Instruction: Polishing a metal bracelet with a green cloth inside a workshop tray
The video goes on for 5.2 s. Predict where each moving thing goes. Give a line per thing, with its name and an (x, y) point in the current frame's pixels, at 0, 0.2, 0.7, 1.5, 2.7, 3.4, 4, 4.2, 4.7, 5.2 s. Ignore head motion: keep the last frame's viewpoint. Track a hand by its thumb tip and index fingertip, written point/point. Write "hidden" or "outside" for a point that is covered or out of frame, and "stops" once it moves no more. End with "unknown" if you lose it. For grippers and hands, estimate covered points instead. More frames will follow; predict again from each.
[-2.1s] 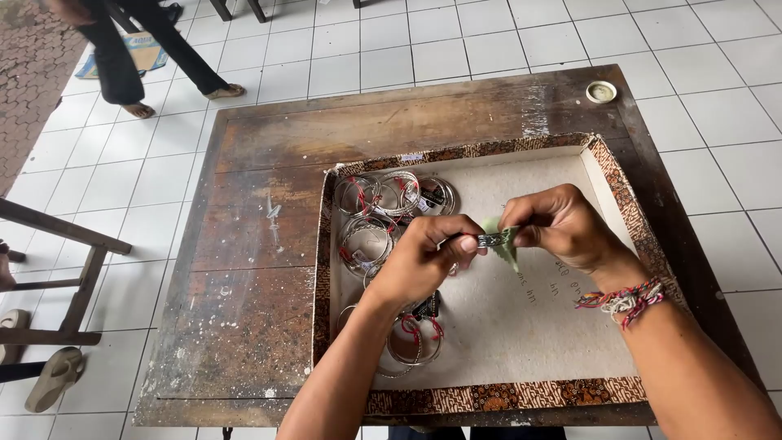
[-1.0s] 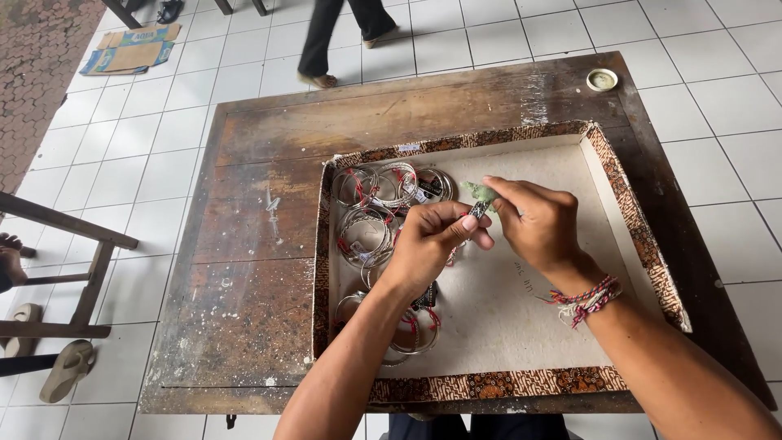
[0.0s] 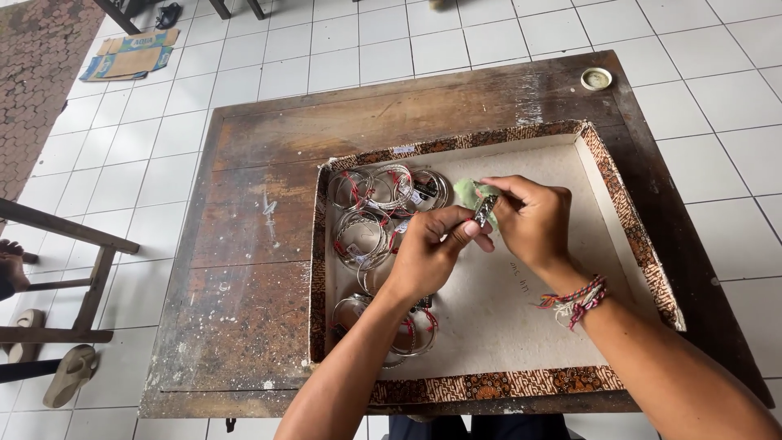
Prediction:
patterned silver cuff bracelet: (484, 210) (474, 222) (465, 194) (483, 211) (479, 206) (453, 184) (475, 203) (481, 207) (469, 211) (460, 213)
green polishing cloth: (470, 193) (464, 201) (474, 184) (468, 195) (469, 200) (486, 214) (525, 189) (521, 178) (484, 208) (459, 202)
left hand: (481, 220)/(490, 228) (484, 219)/(486, 237) (463, 206)/(476, 217) (486, 224)/(490, 239) (477, 217)/(484, 236) (448, 199)/(463, 211) (473, 215)/(480, 230) (477, 218)/(481, 234) (467, 213)/(478, 229) (472, 214)/(478, 237)
right hand: (494, 189)/(482, 181) (477, 205)/(463, 199) (497, 207)/(473, 173) (495, 192)/(481, 182) (492, 190)/(482, 192) (488, 192)/(490, 177) (538, 147)/(551, 158) (537, 148)/(550, 166) (497, 200)/(480, 182) (477, 203)/(463, 208)

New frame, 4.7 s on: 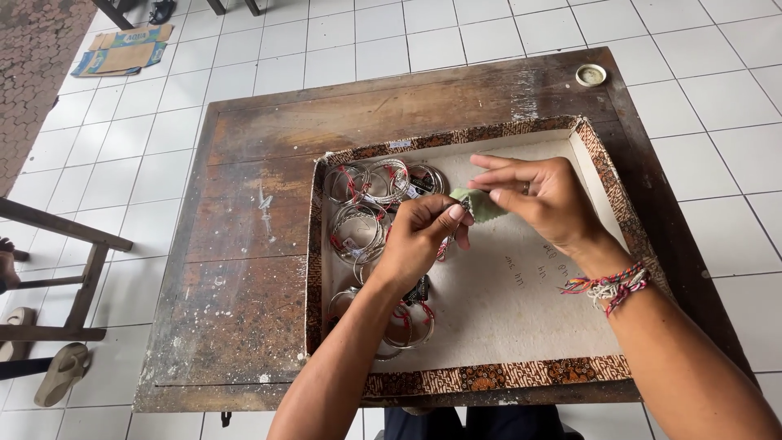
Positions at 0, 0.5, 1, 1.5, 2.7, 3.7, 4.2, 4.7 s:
green polishing cloth: (480, 203) (456, 196) (459, 199) (454, 198) (466, 185) (467, 190) (469, 202) (464, 204)
left hand: (463, 207)/(474, 223) (469, 208)/(475, 231) (472, 213)/(472, 235) (472, 213)/(472, 232) (481, 217)/(480, 233) (477, 215)/(479, 234) stops
right hand: (493, 194)/(477, 177) (473, 198)/(460, 202) (472, 196)/(464, 200) (471, 197)/(458, 202) (484, 189)/(472, 183) (483, 187)/(470, 178) (478, 189)/(462, 194) (477, 195)/(459, 194)

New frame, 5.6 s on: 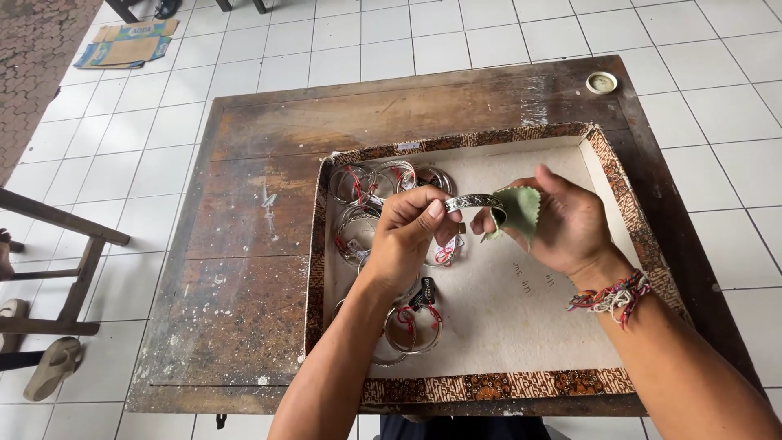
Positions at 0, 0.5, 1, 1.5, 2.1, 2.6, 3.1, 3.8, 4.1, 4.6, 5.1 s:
patterned silver cuff bracelet: (472, 202) (472, 233) (477, 239) (489, 242) (489, 251) (480, 246) (468, 236) (492, 246) (484, 244) (485, 236) (485, 235)
green polishing cloth: (518, 211) (499, 245) (498, 250) (518, 248) (522, 258) (505, 258) (495, 256) (521, 255) (508, 251) (508, 245) (510, 243)
left hand: (443, 204)/(458, 214) (481, 232)/(480, 243) (482, 242)/(480, 250) (478, 242)/(480, 256) (473, 250)/(477, 267) (482, 247)/(477, 266) (478, 241)/(474, 256) (482, 246)/(481, 266) (484, 243)/(477, 263) (482, 235)/(480, 254) (474, 235)/(473, 256)
right hand: (541, 167)/(500, 198) (481, 224)/(493, 248) (479, 240)/(485, 251) (501, 230)/(514, 253) (524, 242)/(524, 264) (492, 244)/(502, 265) (477, 241)/(485, 257) (507, 242)/(510, 260) (495, 243)/(499, 258) (499, 233)/(501, 249) (510, 230)/(507, 247)

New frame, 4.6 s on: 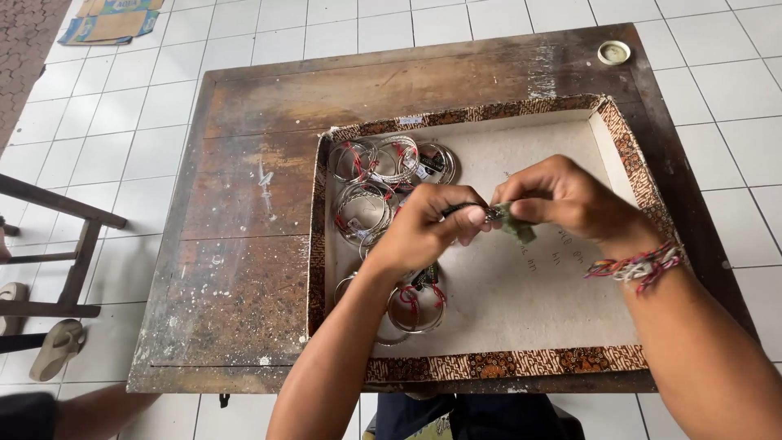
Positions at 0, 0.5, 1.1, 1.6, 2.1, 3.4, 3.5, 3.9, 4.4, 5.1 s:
patterned silver cuff bracelet: (491, 214) (491, 213) (493, 214) (479, 203) (483, 197) (488, 199) (490, 204) (498, 208) (488, 213) (494, 214)
green polishing cloth: (514, 224) (517, 221) (526, 224) (504, 225) (500, 216) (498, 216) (500, 214) (511, 209) (501, 230) (506, 205)
left hand: (488, 213)/(486, 233) (480, 213)/(479, 234) (476, 211)/(479, 233) (490, 204)/(487, 225) (478, 202)/(482, 194) (472, 205)/(480, 196) (473, 204)/(476, 212) (477, 207)/(479, 227) (494, 217)/(492, 227) (477, 211)/(480, 233)
right hand: (506, 211)/(507, 228) (518, 207)/(513, 226) (521, 211)/(517, 225) (490, 207)/(496, 222) (501, 204)/(496, 215) (504, 205)/(493, 213) (505, 204)/(498, 210) (543, 174)/(502, 194) (491, 219)/(498, 227) (519, 201)/(519, 212)

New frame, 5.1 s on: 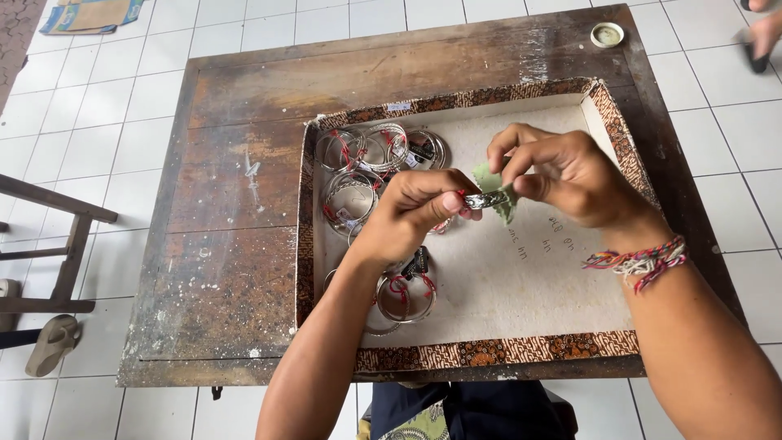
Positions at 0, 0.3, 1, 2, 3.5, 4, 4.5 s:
patterned silver cuff bracelet: (484, 199) (471, 183) (468, 197) (465, 178) (476, 179) (479, 165) (466, 175)
green polishing cloth: (496, 191) (501, 193) (470, 165) (466, 161) stops
left hand: (466, 197)/(469, 220) (445, 176)/(453, 202) (482, 173)/(474, 209) (472, 179)/(478, 205) (474, 183)/(477, 208) (473, 180)/(476, 204) (470, 175)/(475, 202)
right hand: (509, 186)/(509, 197) (503, 187)/(499, 184) (478, 159)/(468, 162) (484, 156)/(468, 156) (487, 150)/(477, 150) (492, 148)/(484, 141) (489, 154)/(470, 154)

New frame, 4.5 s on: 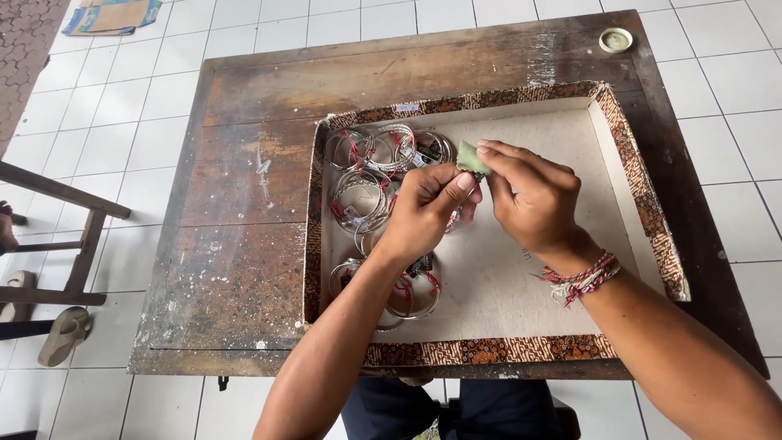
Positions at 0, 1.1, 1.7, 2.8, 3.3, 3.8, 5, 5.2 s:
patterned silver cuff bracelet: (470, 175) (496, 173) (489, 181) (474, 177) (490, 170) (494, 175) (462, 165) (459, 168)
green polishing cloth: (472, 159) (473, 160) (475, 159) (466, 158) (479, 161) (476, 163) (482, 167) (476, 191)
left hand: (474, 174)/(479, 201) (499, 195)/(496, 210) (490, 194)/(492, 214) (475, 178)/(481, 200) (484, 187)/(487, 210) (487, 193)/(489, 215) (448, 159)/(457, 185) (426, 153)/(435, 181)
right hand: (493, 155)/(475, 154) (493, 151)/(487, 146) (498, 154)/(482, 145) (488, 162)/(473, 164) (499, 156)/(491, 149) (502, 148)/(488, 144) (496, 173)/(481, 146) (503, 171)/(480, 164)

